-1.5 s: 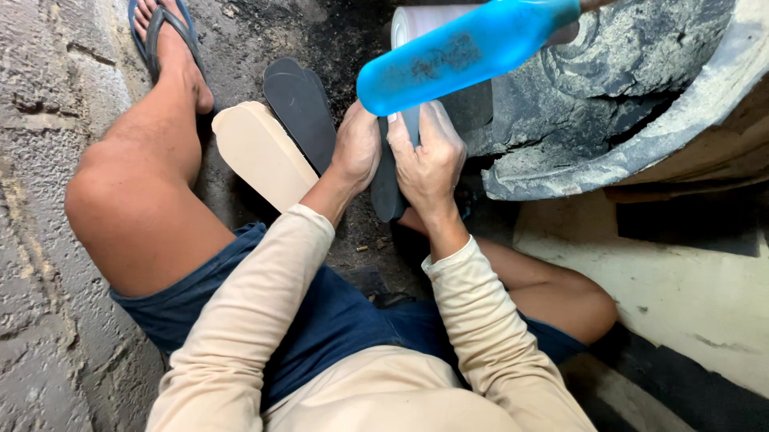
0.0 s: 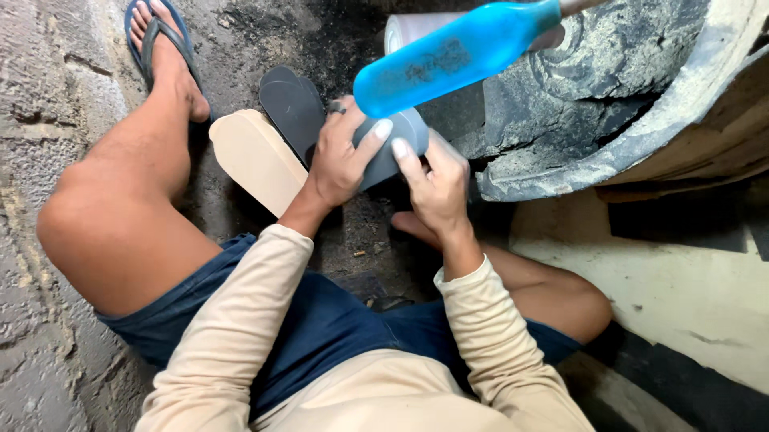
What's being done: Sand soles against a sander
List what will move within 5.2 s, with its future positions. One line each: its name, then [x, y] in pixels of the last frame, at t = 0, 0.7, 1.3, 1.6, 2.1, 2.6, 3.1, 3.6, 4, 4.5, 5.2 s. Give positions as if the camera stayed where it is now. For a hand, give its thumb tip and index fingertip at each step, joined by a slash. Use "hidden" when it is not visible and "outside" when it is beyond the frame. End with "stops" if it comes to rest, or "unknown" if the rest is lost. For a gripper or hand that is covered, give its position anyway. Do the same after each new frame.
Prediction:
dark gray foam sole: [382, 149] [385, 84] [383, 82] [379, 74] [400, 102] [419, 175] [366, 196] [362, 201] [335, 204] [346, 187] [375, 219]
left hand: [382, 122]/[385, 93] [372, 77]/[353, 111] [378, 98]/[348, 88] [370, 81]/[345, 86] [403, 115]/[368, 88] [420, 205]/[365, 137] [299, 120]/[333, 130] [331, 132]/[331, 130] [266, 162]/[265, 151] [301, 150]/[278, 107] [311, 159]/[356, 138]
right hand: [394, 143]/[402, 139] [393, 98]/[401, 108] [399, 117]/[403, 132] [391, 106]/[400, 126] [419, 156]/[425, 156] [442, 263]/[458, 261] [381, 279]/[375, 278] [370, 280]/[369, 262] [392, 280]/[388, 258] [366, 261]/[377, 233] [400, 285]/[406, 259]

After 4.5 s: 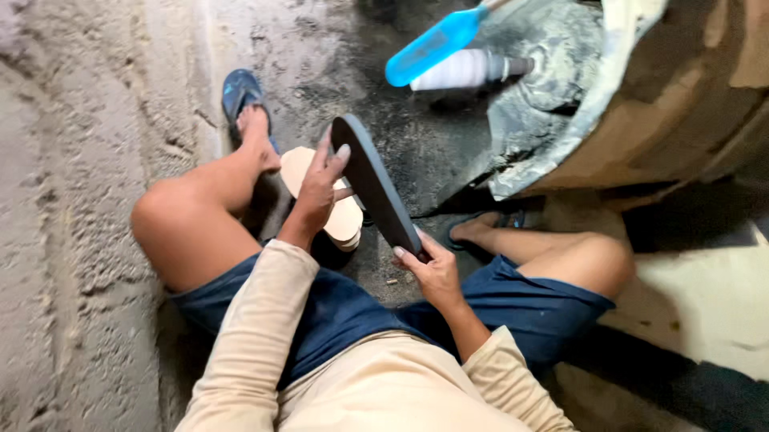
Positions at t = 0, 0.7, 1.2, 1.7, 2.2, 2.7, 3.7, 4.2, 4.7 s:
dark gray foam sole: [376, 186] [397, 200] [396, 196] [368, 190] [408, 124] [415, 111] [414, 182] [419, 232] [425, 217]
left hand: [344, 151]/[330, 127] [351, 149]/[384, 141] [346, 140]/[368, 133] [304, 149]/[321, 145] [395, 110]/[392, 127] [401, 85]/[414, 87] [406, 149]/[407, 124] [383, 154]/[382, 163] [411, 182]/[422, 165]
right hand: [392, 251]/[401, 229] [418, 261]/[422, 232] [413, 258]/[420, 222] [416, 231]/[418, 220] [415, 147]/[421, 138] [433, 140]/[440, 128] [427, 205]/[434, 190] [445, 228]/[450, 246] [424, 276]/[437, 226]

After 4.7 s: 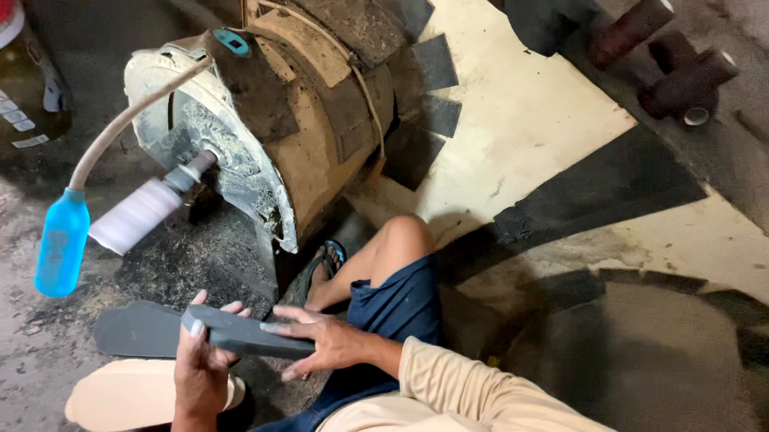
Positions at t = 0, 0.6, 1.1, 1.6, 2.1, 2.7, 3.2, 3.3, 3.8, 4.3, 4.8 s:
dark gray foam sole: [147, 331] [147, 331] [147, 331] [140, 347] [161, 328] [211, 333] [222, 341] [190, 326] [134, 286] [108, 262] [138, 262]
left hand: [205, 323]/[206, 295] [146, 367]/[152, 357] [152, 394]/[141, 400] [135, 384]/[123, 383] [126, 365]/[98, 376] [129, 350]/[158, 349] [198, 330]/[200, 326] [158, 328]/[166, 328] [103, 289]/[127, 287] [77, 264]/[95, 251] [102, 262]/[122, 244]
right hand: [289, 378]/[264, 329] [556, 36]/[637, 2] unknown

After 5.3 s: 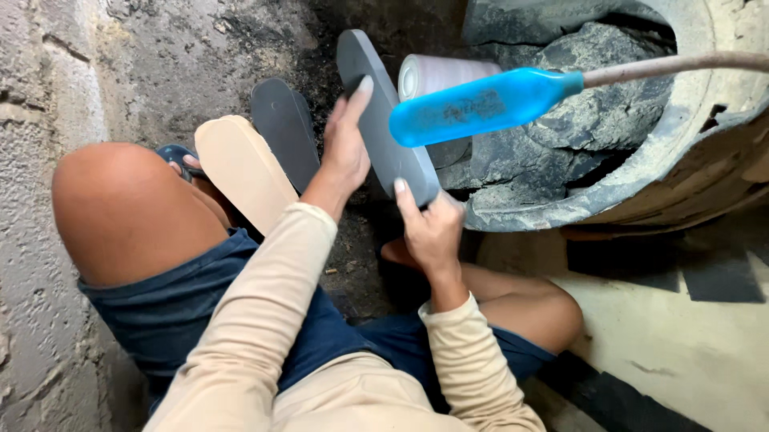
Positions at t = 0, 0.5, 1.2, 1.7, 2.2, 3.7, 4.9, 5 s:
dark gray foam sole: [384, 122] [392, 112] [411, 155] [387, 108] [417, 159] [387, 212] [380, 179] [381, 173]
left hand: [373, 84]/[375, 74] [373, 69]/[382, 62] [386, 102]/[393, 96] [355, 52]/[363, 47] [386, 83]/[398, 75] [390, 153]/[408, 132] [379, 114]/[402, 116] [377, 109]/[400, 112]
right hand: [403, 186]/[414, 205] [405, 171]/[417, 194] [419, 222]/[434, 242] [401, 162]/[414, 186] [422, 230]/[440, 251] [399, 202]/[413, 174] [395, 147]/[398, 153] [391, 139]/[397, 147]

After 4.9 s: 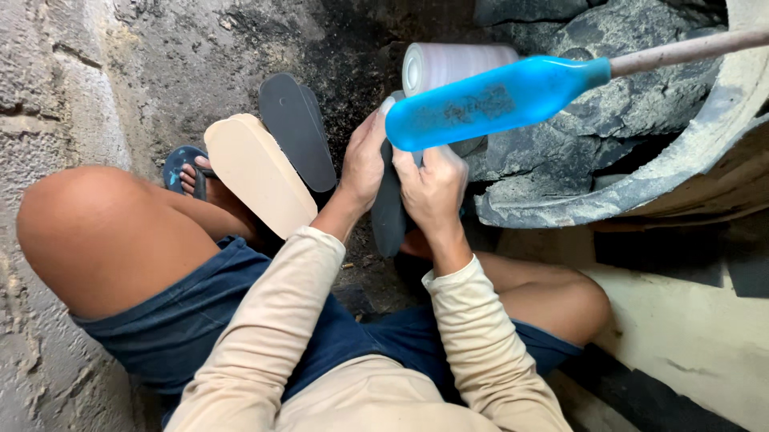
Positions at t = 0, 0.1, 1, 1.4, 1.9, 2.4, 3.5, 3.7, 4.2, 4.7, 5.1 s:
dark gray foam sole: [390, 174] [391, 168] [392, 166] [392, 172] [360, 136] [379, 99] [399, 136] [375, 106] [410, 129] [420, 178] [393, 156]
left hand: [387, 105]/[412, 106] [385, 100]/[410, 102] [384, 90]/[407, 82] [396, 100]/[413, 115] [368, 121]/[354, 107] [376, 99]/[396, 124] [407, 144]/[404, 134] [360, 78]/[365, 74] [394, 85]/[407, 70] [410, 139]/[419, 116] [365, 100]/[370, 89]
right hand: [405, 140]/[409, 146] [400, 132]/[407, 139] [399, 119]/[425, 156] [407, 137]/[408, 143] [402, 142]/[398, 151] [396, 110]/[401, 110] [429, 212]/[454, 209] [409, 173]/[419, 193] [431, 209]/[438, 220] [429, 271]/[441, 273] [411, 235]/[426, 250]

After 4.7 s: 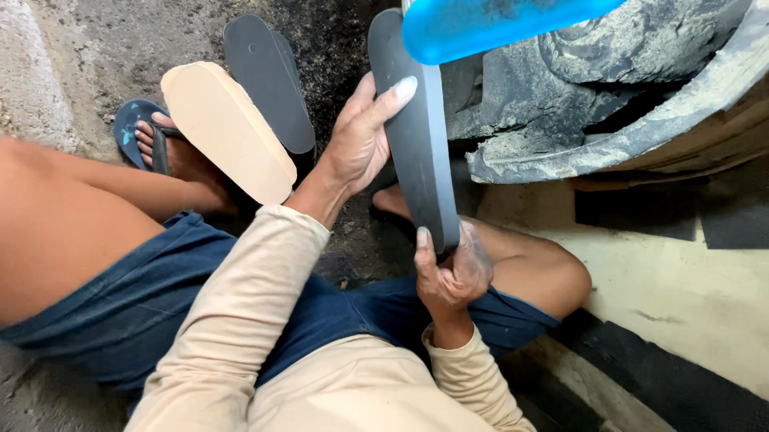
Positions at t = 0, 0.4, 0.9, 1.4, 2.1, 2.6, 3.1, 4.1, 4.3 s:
dark gray foam sole: [416, 132] [385, 109] [412, 105] [421, 150] [388, 86] [400, 115] [388, 120] [387, 79] [379, 64]
left hand: [407, 87]/[414, 63] [354, 43]/[357, 33] [386, 27]/[398, 19] [422, 94]/[427, 42] outside/[361, 5] [395, 51]/[413, 31] [389, 88]/[399, 52] [394, 49]/[390, 38] [394, 68]/[380, 19]
right hand: [426, 232]/[437, 234] [406, 195]/[420, 211] [426, 197]/[434, 211] [401, 246]/[411, 261] [397, 80]/[424, 117] [406, 138]/[406, 138] [410, 124]/[420, 104] [411, 95]/[412, 108] [408, 106]/[413, 127]

